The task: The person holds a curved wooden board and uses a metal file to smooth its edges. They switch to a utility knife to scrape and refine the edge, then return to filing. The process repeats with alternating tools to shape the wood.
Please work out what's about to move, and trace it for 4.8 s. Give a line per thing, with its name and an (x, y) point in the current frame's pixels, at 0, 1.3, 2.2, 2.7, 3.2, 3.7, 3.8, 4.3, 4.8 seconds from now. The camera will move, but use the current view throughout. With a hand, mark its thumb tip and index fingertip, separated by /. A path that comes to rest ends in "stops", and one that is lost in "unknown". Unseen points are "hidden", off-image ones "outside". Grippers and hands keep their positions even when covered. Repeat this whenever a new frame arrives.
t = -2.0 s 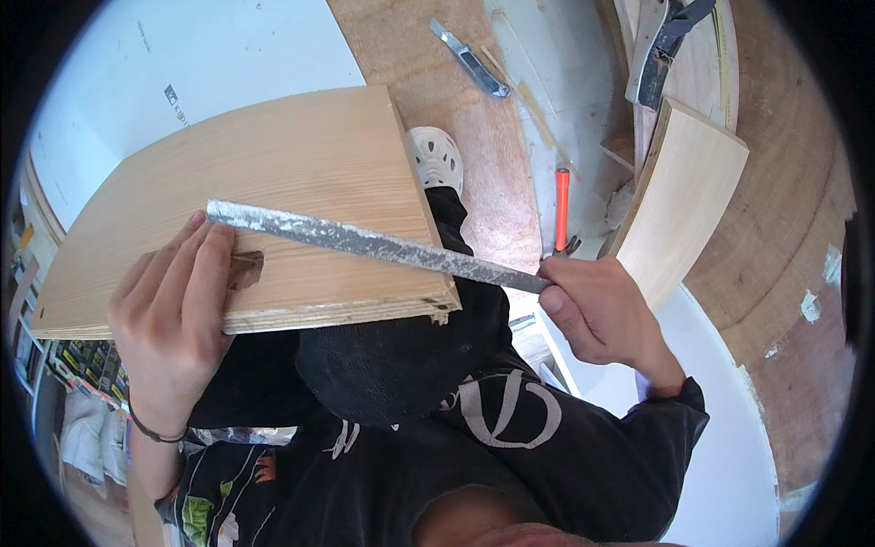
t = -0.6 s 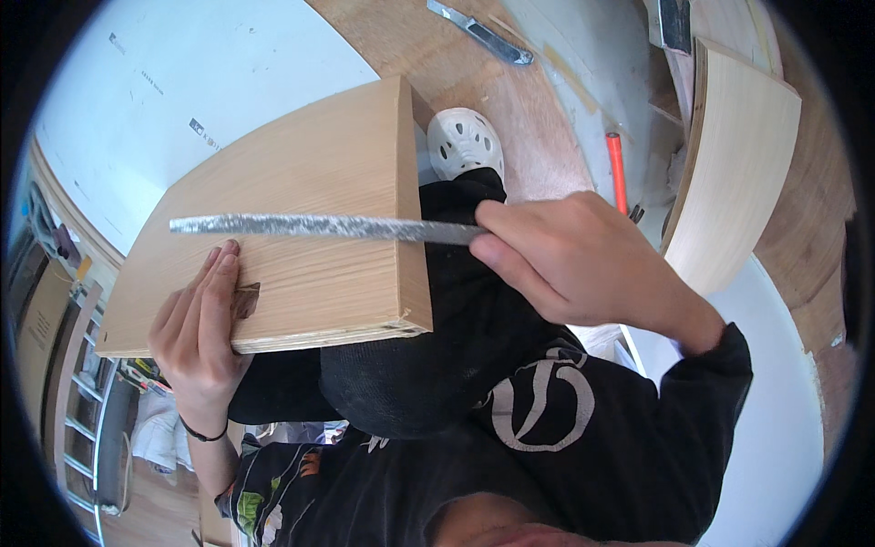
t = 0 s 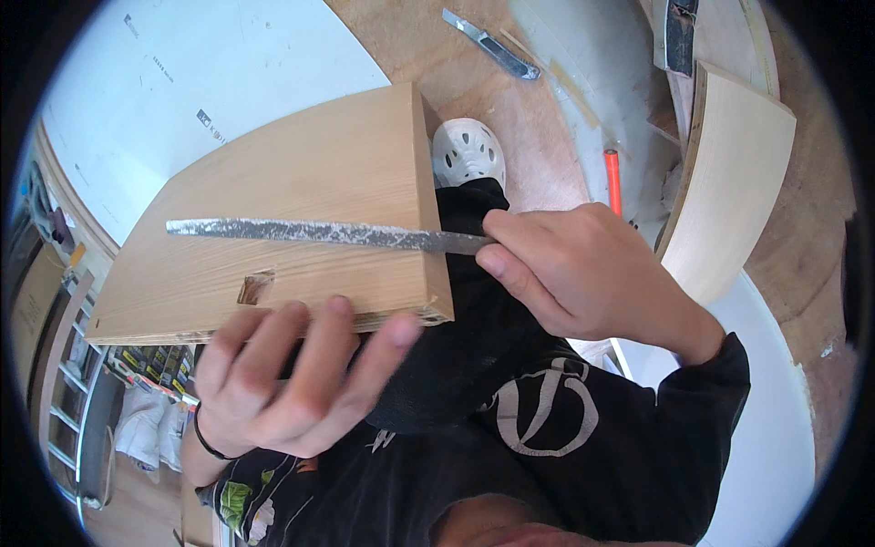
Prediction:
metal file with yellow-black handle: (362, 237) (351, 264) (335, 242) (368, 268) (334, 231) (370, 148) (363, 175) (348, 272) (335, 224)
left hand: (356, 342)/(386, 316) (372, 342)/(445, 318) (375, 344)/(445, 316) (374, 345)/(442, 316) (376, 351)/(422, 317) (375, 296)/(369, 265) (361, 297)/(327, 270) (332, 314)/(367, 316) (361, 316)/(399, 311)
right hand: (506, 277)/(533, 270) (478, 291)/(525, 289) (467, 285)/(514, 281) (481, 294)/(526, 294) (477, 265)/(509, 267) (489, 227)/(501, 242) (494, 249)/(510, 258) (481, 305)/(517, 296) (479, 286)/(520, 286)

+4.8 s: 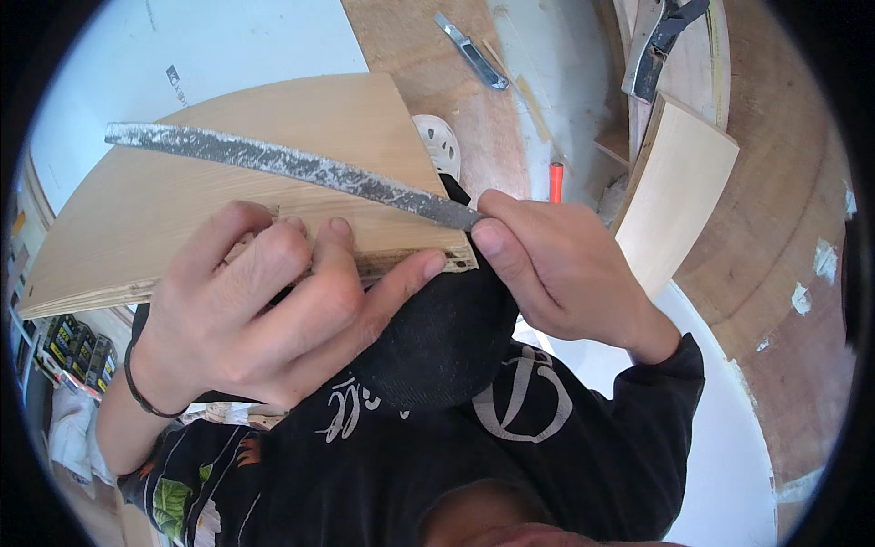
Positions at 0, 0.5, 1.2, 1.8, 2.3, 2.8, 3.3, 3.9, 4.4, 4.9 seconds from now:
metal file with yellow-black handle: (335, 175) (371, 185) (340, 198) (392, 95) (429, 91) (352, 218) (354, 248) (369, 190) (395, 196) (392, 198)
left hand: (345, 281)/(402, 267) (350, 282)/(417, 265) (327, 288)/(404, 271) (362, 290)/(411, 253) (401, 305)/(437, 242) (396, 293)/(451, 279) (390, 295)/(440, 274) (360, 284)/(438, 272) (357, 289)/(428, 269) (379, 287)/(431, 265)
right hand: (485, 245)/(512, 254) (490, 245)/(516, 253) (481, 262)/(511, 267) (484, 192)/(481, 206) (487, 187)/(472, 191) (508, 252)/(506, 243) (486, 262)/(497, 258) (486, 244)/(502, 248) (500, 235)/(517, 242) (499, 231)/(518, 234)

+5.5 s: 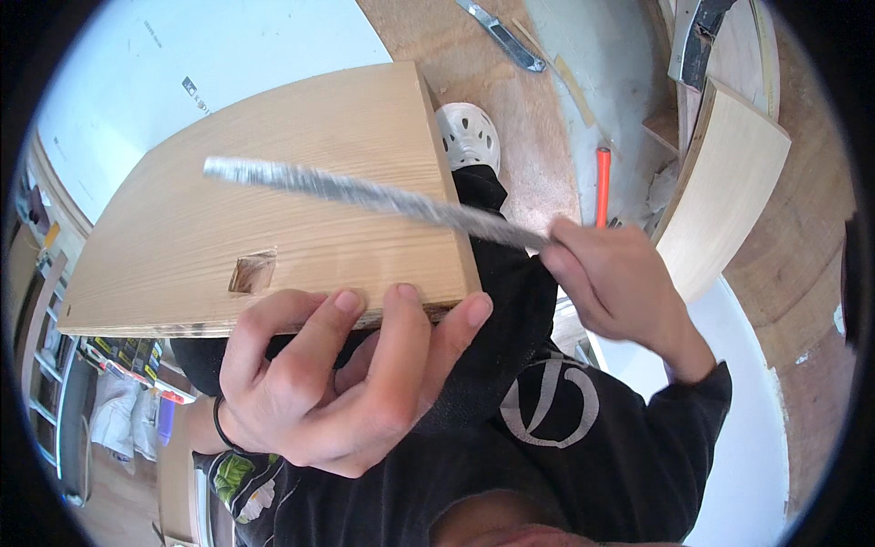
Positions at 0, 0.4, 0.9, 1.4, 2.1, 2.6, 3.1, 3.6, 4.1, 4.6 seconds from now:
metal file with yellow-black handle: (413, 205) (405, 228) (371, 236) (376, 238) (365, 233) (358, 277) (356, 242) (375, 174) (355, 215) (355, 280)
left hand: (380, 313)/(450, 307) (392, 317)/(440, 303) (391, 315)/(456, 313) (389, 316)/(457, 305) (388, 319)/(450, 312) (385, 318)/(449, 312) (381, 312)/(447, 307) (377, 316)/(443, 290) (417, 356)/(355, 326) (396, 334)/(305, 298)
right hand: (523, 247)/(547, 254) (524, 255)/(546, 256) (531, 294)/(559, 291) (510, 271)/(538, 271) (504, 279)/(539, 272) (504, 297)/(535, 287) (510, 294)/(535, 284) (522, 256)/(546, 259) (530, 267)/(537, 264) (509, 298)/(541, 287)

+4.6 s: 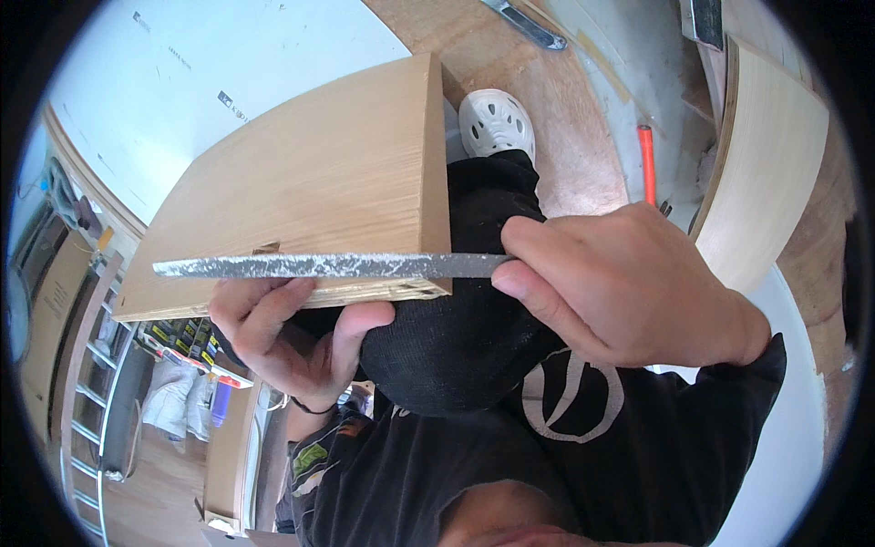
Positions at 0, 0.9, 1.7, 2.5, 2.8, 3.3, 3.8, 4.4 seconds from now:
metal file with yellow-black handle: (372, 265) (398, 210) (551, 95) (539, 106) stops
silver and black utility knife: (522, 23) (522, 23) (522, 23) (466, 57) (461, 56) (452, 55) (455, 55) (459, 64)
left hand: (398, 315)/(303, 279) (401, 297)/(316, 270) (431, 302)/(450, 254) (313, 287)/(377, 207) (332, 259)/(373, 195) (335, 256)/(378, 194) (348, 252)/(371, 195) (342, 251)/(369, 194)
right hand: (509, 280)/(546, 269) (501, 260)/(548, 261) (567, 115)/(578, 107) (456, 57)/(454, 43) (446, 54)/(447, 41) (444, 54)/(440, 43) (441, 55)/(438, 45) (441, 63)/(438, 51)

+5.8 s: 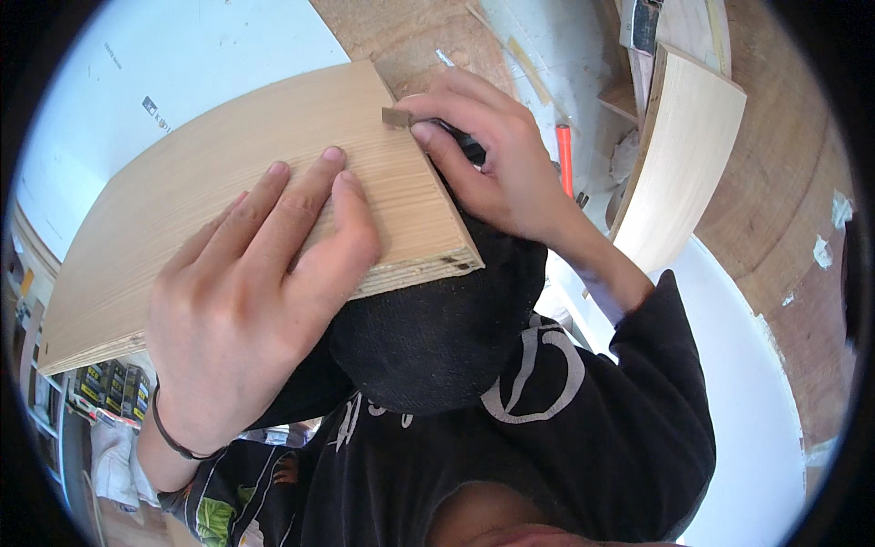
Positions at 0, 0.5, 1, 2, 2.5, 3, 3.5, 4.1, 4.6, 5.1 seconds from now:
silver and black utility knife: (462, 141) (498, 221) (526, 156) (426, 95) (408, 74) (396, 60) (392, 57) (394, 59) (402, 64) (417, 77)
left hand: (283, 251)/(343, 178) (310, 251)/(326, 201) (303, 249)/(325, 201) (302, 244)/(315, 200) (290, 254)/(337, 188) (313, 252)/(338, 193) (321, 248)/(339, 195) (327, 236)/(342, 198) (324, 242)/(343, 198) (322, 246)/(335, 198)
right hand: (420, 132)/(404, 112) (450, 197)/(415, 171) (475, 152)/(454, 123) (379, 79)/(373, 67) (383, 71)/(379, 60) (376, 63)/(376, 51) (375, 60)/(372, 47) (375, 62)/(374, 50) (380, 66)/(378, 54) (389, 77)/(384, 65)

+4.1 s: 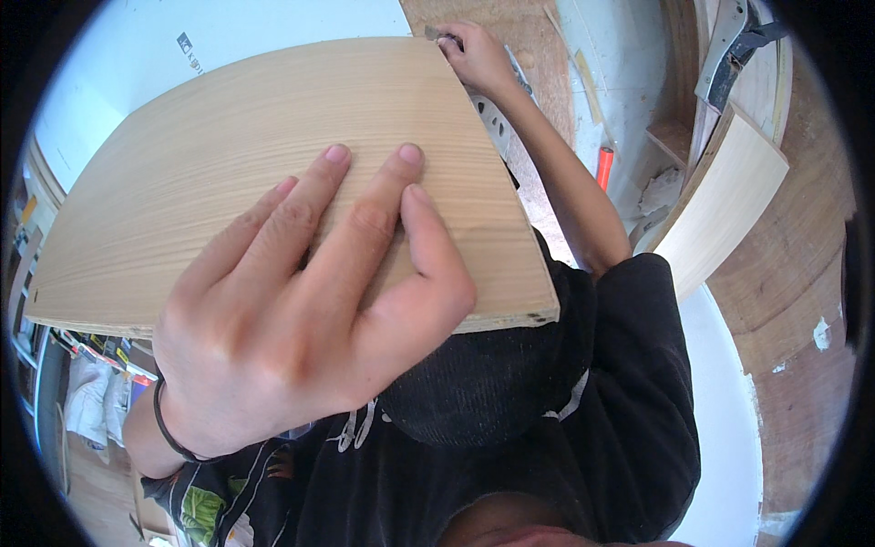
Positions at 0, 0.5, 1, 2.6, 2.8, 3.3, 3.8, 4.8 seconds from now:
silver and black utility knife: (457, 42) (466, 51) (484, 69) (585, 244) (587, 244) (644, 309) (547, 173) (665, 374)
left hand: (380, 239)/(412, 206) (375, 245)/(414, 205) (371, 249)/(401, 202) (366, 256)/(396, 210) (361, 246)/(396, 195) (344, 242)/(387, 193) (319, 244)/(385, 188) (349, 232)/(394, 196)
right hand: (436, 42)/(438, 28) (443, 47)/(442, 34) (455, 63)/(451, 49) (540, 221)/(514, 195) (549, 230)/(520, 202) (597, 285)/(585, 257) (504, 157)/(496, 121) (635, 356)/(634, 343)

